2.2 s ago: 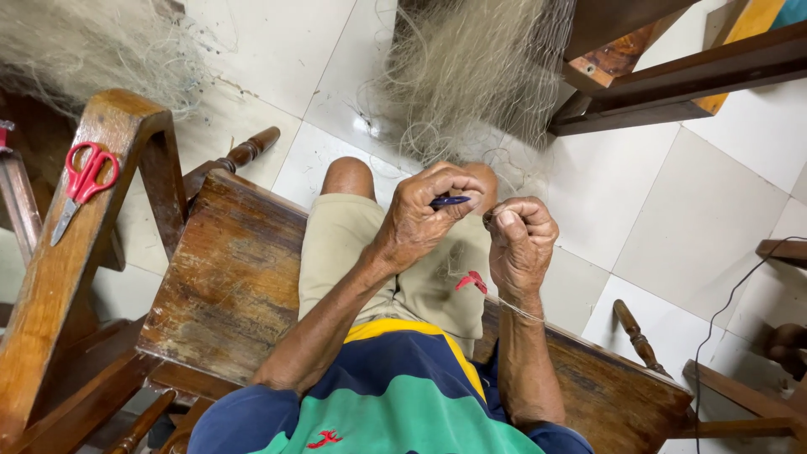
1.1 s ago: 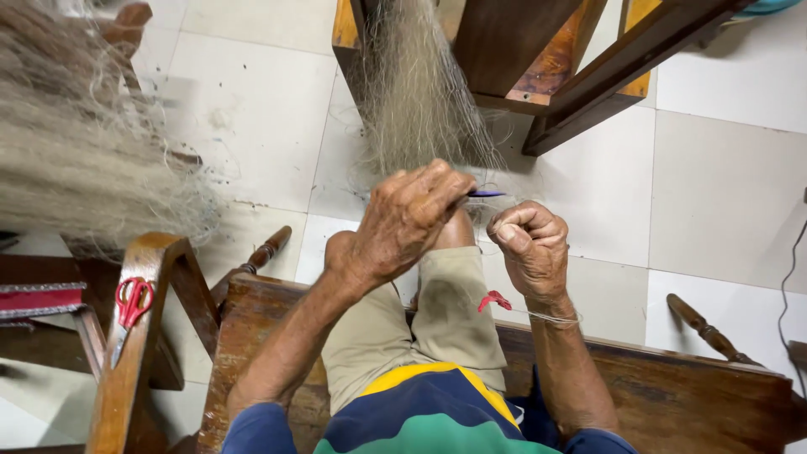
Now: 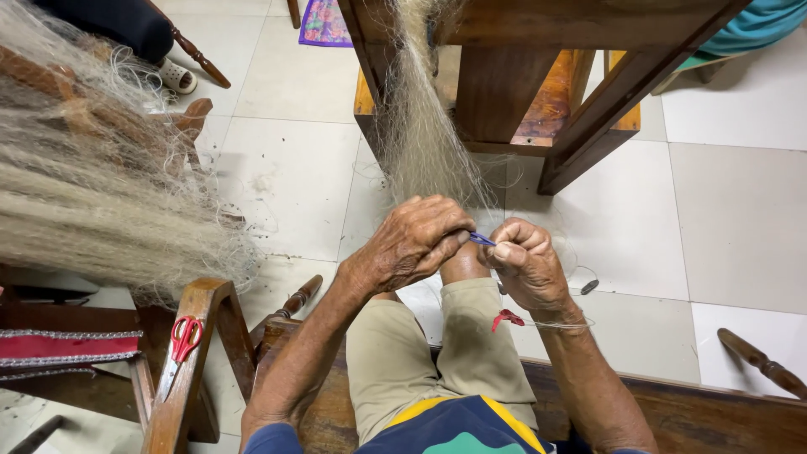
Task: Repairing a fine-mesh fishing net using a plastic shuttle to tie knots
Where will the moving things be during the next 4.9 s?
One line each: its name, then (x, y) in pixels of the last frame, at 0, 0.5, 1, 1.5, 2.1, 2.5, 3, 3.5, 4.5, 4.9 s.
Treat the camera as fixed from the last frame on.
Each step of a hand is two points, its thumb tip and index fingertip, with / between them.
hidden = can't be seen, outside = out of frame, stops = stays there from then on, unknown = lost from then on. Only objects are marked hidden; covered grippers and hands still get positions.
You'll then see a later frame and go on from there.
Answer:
blue plastic netting shuttle: (475, 237) (477, 245) (468, 239) (473, 251) (475, 253) (524, 358) (497, 405) (492, 360) (533, 357) (545, 380)
fine-mesh fishing net: (422, 139) (423, 142) (421, 137) (421, 142) (417, 148) (408, 161) (407, 163) (400, 168) (392, 181) (394, 182)
left hand: (473, 234)/(471, 233) (472, 239)/(476, 236) (467, 232)/(463, 230) (472, 241)/(471, 242) (488, 258)/(490, 249) (524, 365)/(553, 372) (490, 399)/(505, 385) (495, 370)/(505, 359) (533, 367)/(538, 346) (544, 384)/(557, 369)
right hand: (494, 246)/(494, 251) (497, 249)/(494, 255) (495, 255)/(491, 256) (487, 255)/(489, 261) (475, 262)/(478, 260) (473, 262)/(478, 274) (477, 265)/(478, 268) (477, 269)/(479, 274) (484, 274)/(481, 275) (482, 276)/(478, 279)

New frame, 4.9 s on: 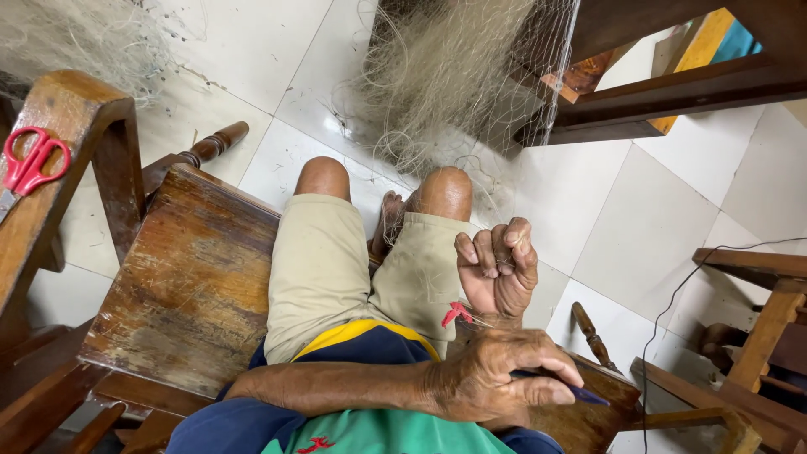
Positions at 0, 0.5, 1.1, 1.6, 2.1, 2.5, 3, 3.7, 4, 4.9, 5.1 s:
blue plastic netting shuttle: (567, 388) (531, 376) (480, 259) (480, 249) (487, 252) (488, 250) (482, 244) (480, 244) (482, 246) (517, 247) (507, 244)
left hand: (571, 395)/(579, 380) (538, 387)/(548, 370) (472, 262)/(479, 249) (480, 244)/(489, 240) (482, 246)/(491, 244) (483, 243)/(494, 243) (474, 241)/(483, 236) (469, 238)/(476, 235) (473, 239)/(479, 237) (514, 254)/(526, 231) (511, 254)/(518, 215)
right hand: (518, 243)/(512, 245) (516, 244)/(511, 246) (518, 245)/(512, 249) (514, 249)/(509, 252) (514, 250)/(513, 253) (511, 250)/(508, 254) (510, 249)/(508, 255) (505, 247)/(503, 250) (506, 247)/(504, 252) (492, 250)/(495, 251) (494, 248)/(500, 249)

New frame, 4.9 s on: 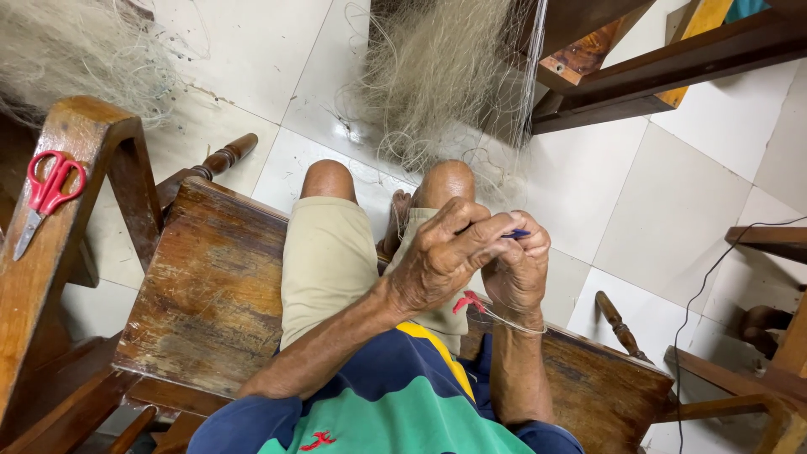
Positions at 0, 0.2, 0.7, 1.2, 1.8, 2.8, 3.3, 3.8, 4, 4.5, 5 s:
blue plastic netting shuttle: (507, 235) (497, 232) (481, 225) (483, 221) (504, 246) (250, 201) (236, 186) (298, 208) (275, 214) (404, 265) (452, 239)
left hand: (504, 242)/(515, 218) (502, 242)/(506, 202) (463, 213)/(479, 187) (471, 209)/(486, 187) (501, 250)/(517, 238) (268, 213)/(281, 191) (256, 198)/(270, 181) (315, 222)/(318, 203) (287, 226)/(296, 216) (408, 272)/(420, 272) (452, 239)/(464, 238)
right hand: (489, 240)/(493, 241) (490, 238)/(497, 238) (491, 237)/(492, 241) (503, 240)/(503, 244) (505, 240)/(511, 239) (499, 245)/(501, 250) (500, 247)/(503, 255) (510, 240)/(513, 249) (511, 235)/(513, 245) (514, 231)/(509, 235) (522, 236)/(514, 239)

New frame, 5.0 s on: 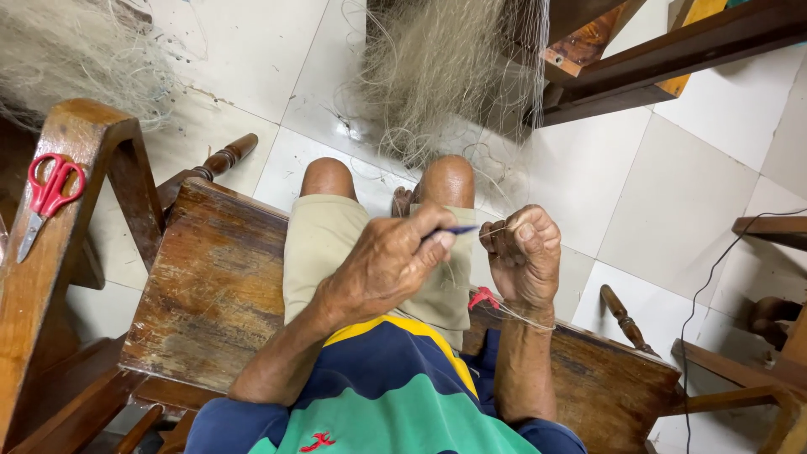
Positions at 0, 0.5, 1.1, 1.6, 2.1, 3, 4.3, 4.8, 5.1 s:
blue plastic netting shuttle: (446, 232) (422, 182) (411, 162) (438, 194) (444, 185) (402, 179) (347, 166) (335, 162) (368, 178)
fine-mesh fishing net: (450, 71) (451, 71) (450, 70) (451, 70) (457, 66) (451, 64) (440, 43) (443, 43) (450, 53)
left hand: (446, 232)/(458, 231) (429, 183)/(439, 183) (413, 163)/(420, 166) (465, 199)/(465, 177) (470, 197)/(469, 197) (428, 179)/(421, 188) (377, 166)/(369, 175) (369, 160)/(361, 169) (406, 173)/(395, 182)
right hand: (519, 228)/(511, 232) (523, 230)/(515, 233) (525, 231)/(516, 237) (546, 223)/(535, 232) (540, 223)/(535, 223) (569, 212)/(511, 192) (521, 183)/(491, 181) (501, 179)/(493, 182) (561, 213)/(549, 216)

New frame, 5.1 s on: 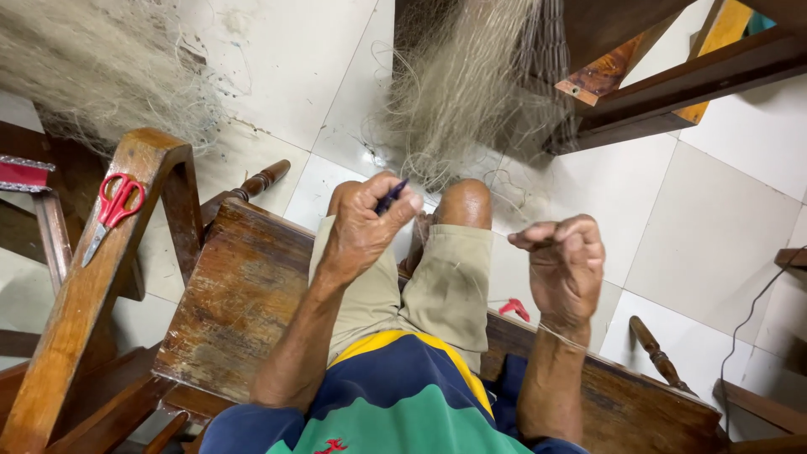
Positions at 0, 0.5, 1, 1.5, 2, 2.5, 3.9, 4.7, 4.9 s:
blue plastic netting shuttle: (390, 198) (393, 204) (388, 201) (390, 198) (390, 194) (396, 190) (366, 182) (356, 180) (354, 179)
fine-mesh fishing net: (467, 88) (475, 84) (480, 86) (489, 76) (492, 67) (497, 47) (466, 63) stops
left hand: (424, 194)/(414, 202) (426, 204)/(418, 210) (417, 200)/(407, 210) (419, 202)/(410, 211) (417, 197)/(409, 206) (421, 194)/(413, 203) (399, 183)/(393, 188) (382, 180)/(377, 183) (383, 178)/(378, 181)
right hand: (575, 235)/(564, 237) (584, 228)/(573, 230) (578, 221)/(566, 223) (558, 214)/(561, 213) (544, 216)/(556, 214) (538, 209)/(547, 210) (525, 215)/(531, 209) (513, 214)/(520, 213) (513, 220)/(516, 215)

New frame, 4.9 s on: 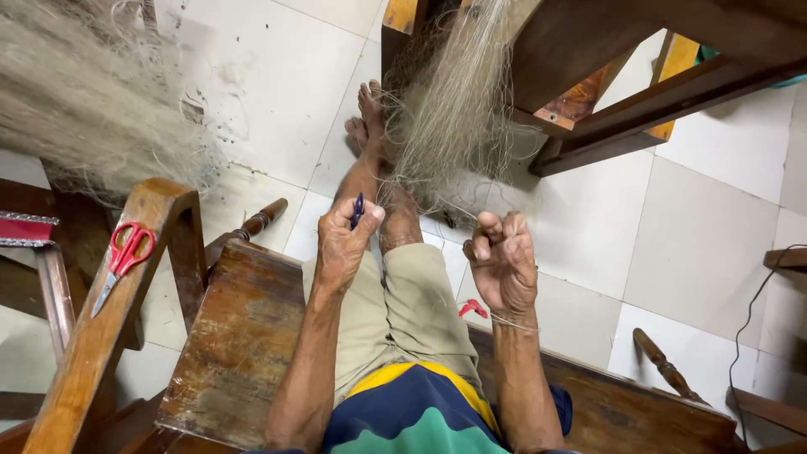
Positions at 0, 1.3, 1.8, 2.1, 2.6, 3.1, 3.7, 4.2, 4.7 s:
blue plastic netting shuttle: (357, 212) (292, 215) (409, 184) (406, 170) (439, 190) (450, 207) (448, 216) (445, 229) (440, 271)
fine-mesh fishing net: (454, 107) (455, 107) (456, 106) (458, 93) (457, 109) (462, 122) stops
left hand: (384, 209)/(380, 212) (300, 213)/(305, 208) (418, 196)/(437, 200) (414, 183)/(428, 194) (451, 206)/(461, 210) (462, 219)/(472, 218) (459, 226)/(470, 224) (456, 240)/(467, 236) (455, 273)/(467, 266)
right hand: (509, 240)/(512, 235) (508, 243)/(506, 232) (550, 259)/(496, 237) (549, 258)/(490, 234) (535, 253)/(500, 237) (522, 260)/(511, 245) (513, 257)/(510, 247) (501, 247)/(511, 248) (504, 245)/(521, 245)

